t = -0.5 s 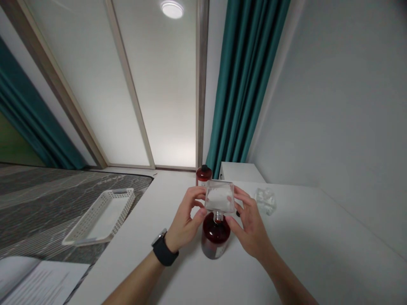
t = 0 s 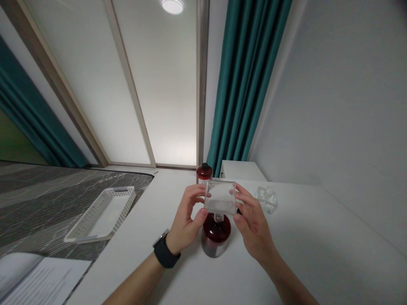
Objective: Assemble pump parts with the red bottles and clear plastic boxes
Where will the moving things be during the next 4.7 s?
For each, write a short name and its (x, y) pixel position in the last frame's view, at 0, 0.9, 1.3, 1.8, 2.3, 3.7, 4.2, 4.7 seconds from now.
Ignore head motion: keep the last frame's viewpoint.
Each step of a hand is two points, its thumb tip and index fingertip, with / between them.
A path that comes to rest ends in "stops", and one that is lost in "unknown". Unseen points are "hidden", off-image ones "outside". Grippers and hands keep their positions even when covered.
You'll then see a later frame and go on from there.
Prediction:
clear square plastic bottle: (221, 197) (222, 200) (223, 201) (223, 201) (223, 204) stops
left hand: (205, 208)/(207, 193) (208, 214)/(209, 195) (208, 216)/(208, 198) (208, 217)/(209, 199) (208, 220)/(208, 200) (206, 224)/(207, 204) stops
right hand: (235, 214)/(235, 197) (235, 217)/(237, 198) (235, 219)/(238, 200) (237, 220)/(239, 200) (238, 223)/(240, 202) (238, 225)/(241, 208) stops

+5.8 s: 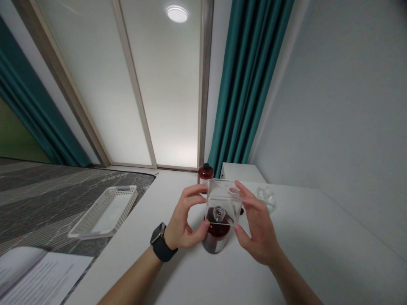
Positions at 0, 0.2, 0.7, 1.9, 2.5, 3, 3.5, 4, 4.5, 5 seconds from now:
clear square plastic bottle: (223, 202) (223, 202) (223, 202) (222, 198) (219, 193) (217, 196) (206, 197) stops
left hand: (206, 221)/(207, 202) (206, 222)/(207, 202) (206, 222)/(208, 203) (208, 213)/(209, 195) (204, 197)/(207, 190) (210, 208)/(210, 194) (203, 204)/(198, 184) (201, 209)/(198, 189) (201, 209)/(199, 190) (199, 204)/(199, 183)
right hand: (230, 225)/(239, 201) (230, 226)/(238, 201) (229, 227)/(239, 203) (236, 214)/(237, 195) (229, 201)/(230, 190) (227, 194)/(225, 194) (232, 199)/(227, 197) (248, 204)/(238, 197) (245, 207)/(242, 204) (243, 192)/(243, 192)

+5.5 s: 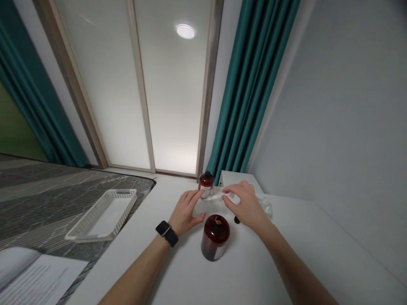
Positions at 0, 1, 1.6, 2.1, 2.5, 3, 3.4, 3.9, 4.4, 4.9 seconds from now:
clear square plastic bottle: (209, 206) (204, 202) (207, 200) (208, 201) (210, 200) (210, 201) (210, 201) (225, 202) (233, 201) (233, 201)
white pump head with tube: (229, 196) (208, 187) (206, 183) (208, 187) (212, 188) (213, 189) (212, 188) (230, 192) stops
left hand: (202, 211)/(205, 190) (206, 211)/(198, 186) (205, 207)/(194, 183) (205, 208)/(195, 183) (206, 211)/(196, 184) (207, 210)/(196, 182) (207, 210)/(200, 182) (199, 201)/(200, 189) (205, 228)/(215, 208) (206, 255)/(220, 222)
right hand: (224, 196)/(222, 195) (219, 193)/(218, 179) (223, 189)/(223, 177) (215, 190)/(216, 177) (216, 194)/(218, 174) (212, 194)/(221, 169) (213, 194)/(217, 171) (228, 192)/(233, 179) (231, 198)/(235, 186) (237, 222)/(232, 215)

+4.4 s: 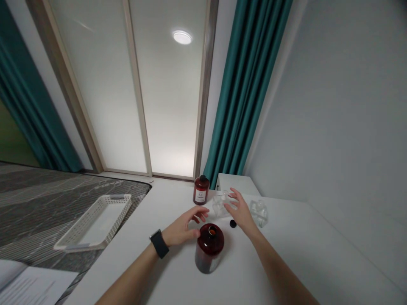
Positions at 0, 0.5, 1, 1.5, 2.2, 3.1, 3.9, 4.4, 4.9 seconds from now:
red bottle with white label: (209, 248) (210, 250) (214, 244) (217, 240) (218, 240) (216, 238) (214, 237) (210, 234) (210, 236)
small black bottle cap: (233, 224) (234, 225) (237, 211) (221, 222) (222, 226) (219, 223) (217, 221) (213, 217) hidden
left hand: (198, 235)/(209, 213) (199, 263)/(215, 228) (213, 258)/(217, 228) (217, 253)/(218, 224) (218, 254)/(221, 223) (212, 223)/(215, 212) (220, 223)/(213, 221) (215, 219)/(214, 216) (222, 219)/(210, 214)
right hand: (226, 203)/(230, 189) (232, 227)/(227, 219) (235, 213)/(232, 207) (224, 226)/(221, 223) (232, 223)/(228, 212) (215, 251)/(222, 206) (205, 246)/(212, 217) (217, 232)/(213, 213) (208, 237)/(211, 212)

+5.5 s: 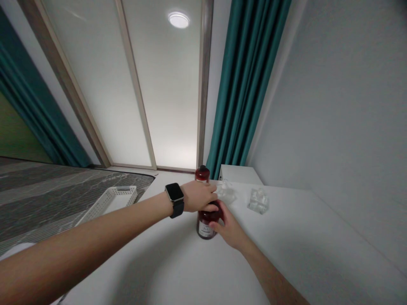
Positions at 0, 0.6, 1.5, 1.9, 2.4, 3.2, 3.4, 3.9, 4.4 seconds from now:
red bottle with white label: (209, 220) (208, 221) (209, 222) (211, 227) (216, 230) (203, 217) (194, 214) (173, 195) (164, 179)
small black bottle cap: hidden hidden (212, 207) (213, 209) (218, 215) (205, 201) (196, 198) (173, 181) (163, 167)
left hand: (218, 210)/(211, 204) (220, 201)/(217, 200) (202, 195)/(213, 206) (202, 204)/(218, 209) (225, 240)/(224, 212) (203, 234)/(202, 198) (200, 225)/(194, 193) (176, 199)/(174, 179) (160, 188)/(156, 176)
right hand: (208, 223)/(209, 200) (211, 226)/(209, 200) (220, 201)/(211, 199) (214, 213)/(203, 215) (220, 221)/(213, 218) (204, 204)/(205, 205) (195, 200)/(196, 200) (213, 220)/(208, 211) (189, 212)/(184, 201)

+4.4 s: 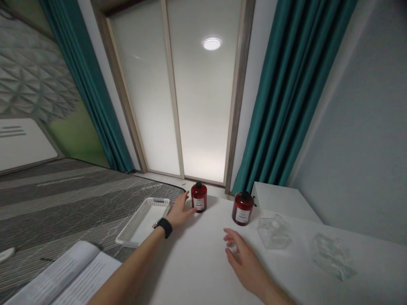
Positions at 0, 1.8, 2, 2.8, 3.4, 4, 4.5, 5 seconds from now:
red bottle with white label: (199, 198) (195, 189) stops
small black bottle cap: (198, 185) (195, 177) stops
red bottle with white label: (242, 209) (242, 209) (242, 209) (242, 209) (242, 209) (237, 207) (234, 236) (234, 231)
left hand: (195, 208)/(191, 193) (190, 210)/(189, 201) (190, 210)/(189, 205) (215, 233)/(219, 233) (231, 217)/(227, 197) (241, 200)/(237, 193) (241, 244)/(230, 212) (239, 240)/(229, 213)
right hand: (230, 248)/(224, 231) (199, 202)/(200, 184) (203, 202)/(205, 185) (255, 263)/(239, 247) (262, 261)/(248, 248) (264, 258)/(251, 249) (277, 253)/(266, 236) (324, 244)/(344, 230)

